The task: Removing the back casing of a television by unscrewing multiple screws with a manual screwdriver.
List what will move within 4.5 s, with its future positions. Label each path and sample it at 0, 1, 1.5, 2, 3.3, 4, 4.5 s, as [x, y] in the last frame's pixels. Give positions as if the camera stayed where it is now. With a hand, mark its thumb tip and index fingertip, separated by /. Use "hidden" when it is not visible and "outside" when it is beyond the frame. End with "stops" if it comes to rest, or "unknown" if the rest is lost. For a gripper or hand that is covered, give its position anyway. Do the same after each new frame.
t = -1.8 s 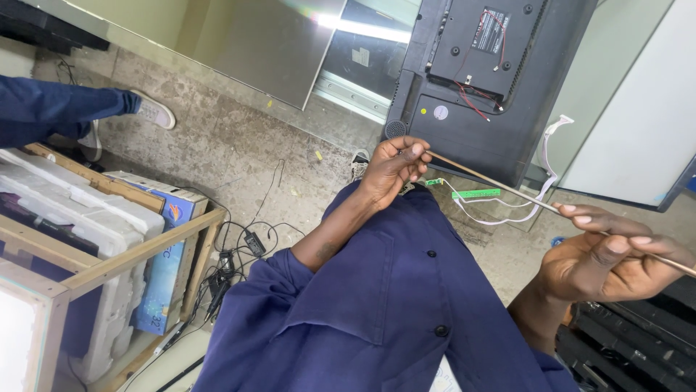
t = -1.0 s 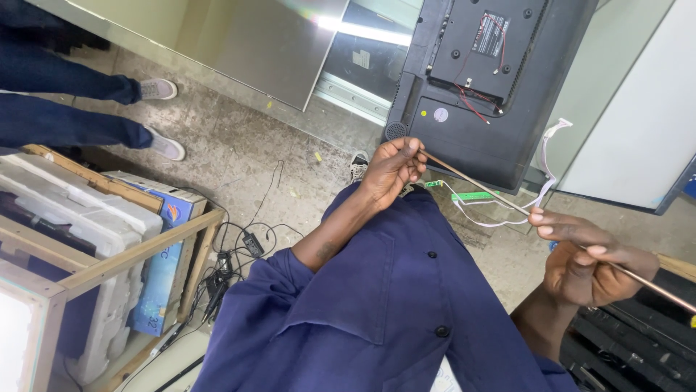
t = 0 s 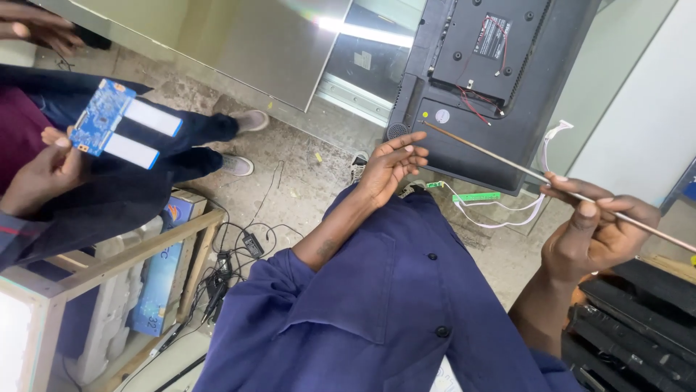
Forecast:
long screwdriver with yellow and black handle: [604, 210] [517, 131] [513, 128] [449, 102] [436, 104] [454, 101] [446, 103]
left hand: [414, 150]/[424, 136] [398, 146]/[382, 140] [398, 147]/[381, 142] [398, 147]/[385, 140] [412, 124]/[410, 116] [410, 129]/[405, 112] [398, 146]/[384, 127]
right hand: [590, 198]/[607, 204] [466, 128]/[466, 134] [465, 124]/[462, 131] [421, 119]/[419, 119] [412, 121]/[416, 128] [433, 75]/[437, 61] [417, 102]/[434, 83]

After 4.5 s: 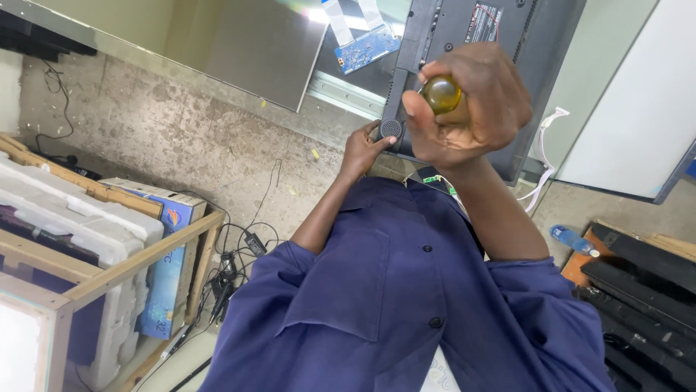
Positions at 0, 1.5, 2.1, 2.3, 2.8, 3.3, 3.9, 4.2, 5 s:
long screwdriver with yellow and black handle: [439, 96] [492, 111] [528, 130] [529, 127] [501, 123] [493, 128] [446, 114] [424, 132] [465, 129]
left hand: [395, 138]/[379, 119] [404, 141]/[380, 115] [402, 138]/[386, 134] [402, 139]/[382, 123] stops
right hand: [409, 97]/[426, 76] [530, 123]/[479, 90] [593, 146]/[544, 108] [598, 141]/[546, 110] [555, 138]/[506, 108] [549, 142]/[483, 127] [401, 140]/[407, 104] [453, 132]/[398, 157] [464, 152]/[435, 116]

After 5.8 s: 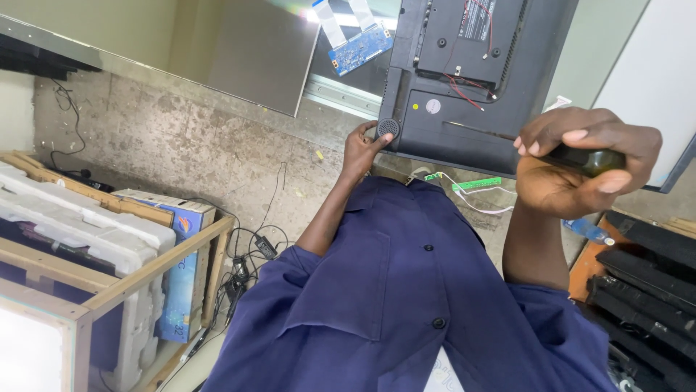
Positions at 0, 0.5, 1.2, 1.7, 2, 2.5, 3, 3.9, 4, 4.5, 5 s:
long screwdriver with yellow and black handle: [549, 150] [556, 134] [590, 138] [500, 130] [605, 208] [591, 232] [581, 225] [583, 223] [586, 223] [601, 228] [609, 228]
handful of small black screws: hidden hidden [357, 168] [359, 169] [371, 166] [378, 169] [383, 169] [386, 169] [388, 169] [395, 168] [395, 164]
left hand: [391, 134]/[379, 123] [354, 138]/[363, 126] [363, 151]/[372, 127] [349, 151]/[375, 127] [329, 132]/[397, 106] [336, 132]/[408, 107] [342, 131]/[411, 110] [348, 130]/[418, 110] [351, 129]/[421, 110] [364, 125]/[427, 111] [375, 125]/[416, 133]
right hand: [620, 178]/[577, 137] [540, 129]/[569, 95] [529, 142]/[527, 121] [485, 153]/[473, 142] [593, 204]/[595, 186] outside/[635, 242] [671, 248]/[653, 215] [658, 242]/[640, 213] [662, 242]/[643, 216] [640, 235]/[625, 211] [652, 236]/[634, 209]

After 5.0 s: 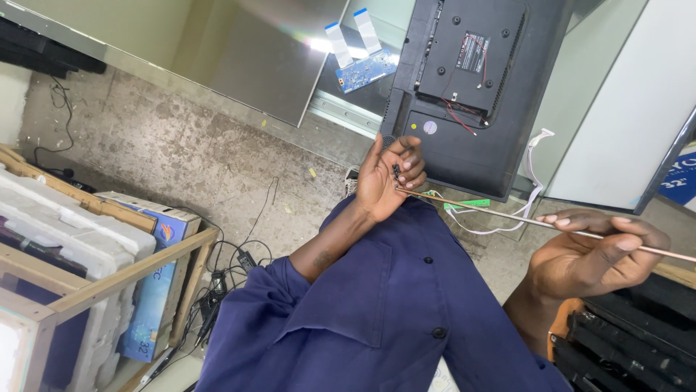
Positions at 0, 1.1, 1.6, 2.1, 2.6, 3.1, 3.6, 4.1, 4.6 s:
long screwdriver with yellow and black handle: [593, 235] [630, 249] [633, 267] [612, 240] [648, 210] [645, 22] outside outside outside
handful of small black screws: [396, 172] hidden hidden hidden [397, 156] hidden hidden hidden hidden
left hand: [379, 134]/[418, 143] [418, 176]/[418, 188] [420, 176]/[426, 181] [399, 151]/[416, 158] [410, 145]/[420, 148] [458, 12]/[464, 21] outside outside outside
right hand: [631, 241]/[614, 219] [654, 250]/[642, 230] [628, 265]/[627, 244] [600, 232]/[590, 216] [646, 198]/[640, 188] [680, 9]/outside outside outside outside

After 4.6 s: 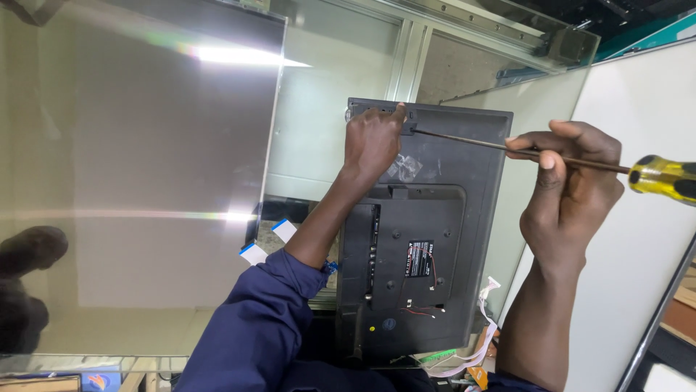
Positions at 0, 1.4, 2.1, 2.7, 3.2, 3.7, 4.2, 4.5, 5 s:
long screwdriver with yellow and black handle: [587, 164] [592, 132] [615, 190] [605, 189] [607, 165] [605, 168] [606, 167] [607, 159] [610, 172]
left hand: [380, 123]/[402, 108] [427, 132]/[423, 122] [410, 133]/[404, 121] [409, 127]/[402, 125] [402, 121]/[403, 122] [407, 128]/[406, 118] [407, 130]/[404, 121] stops
right hand: [552, 154]/[553, 132] [505, 95]/[537, 158] [648, 136]/outside outside outside outside outside outside outside

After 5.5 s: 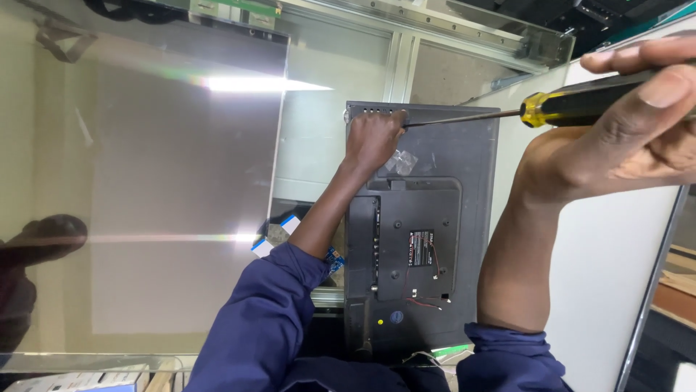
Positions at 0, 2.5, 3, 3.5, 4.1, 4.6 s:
long screwdriver with yellow and black handle: [549, 109] hidden hidden [508, 171] [553, 283] [539, 336]
left hand: [403, 131]/[397, 125] [312, 344]/[317, 341] [310, 328]/[315, 323] [311, 325]/[314, 325] [340, 326]/[340, 319] [359, 326]/[363, 319]

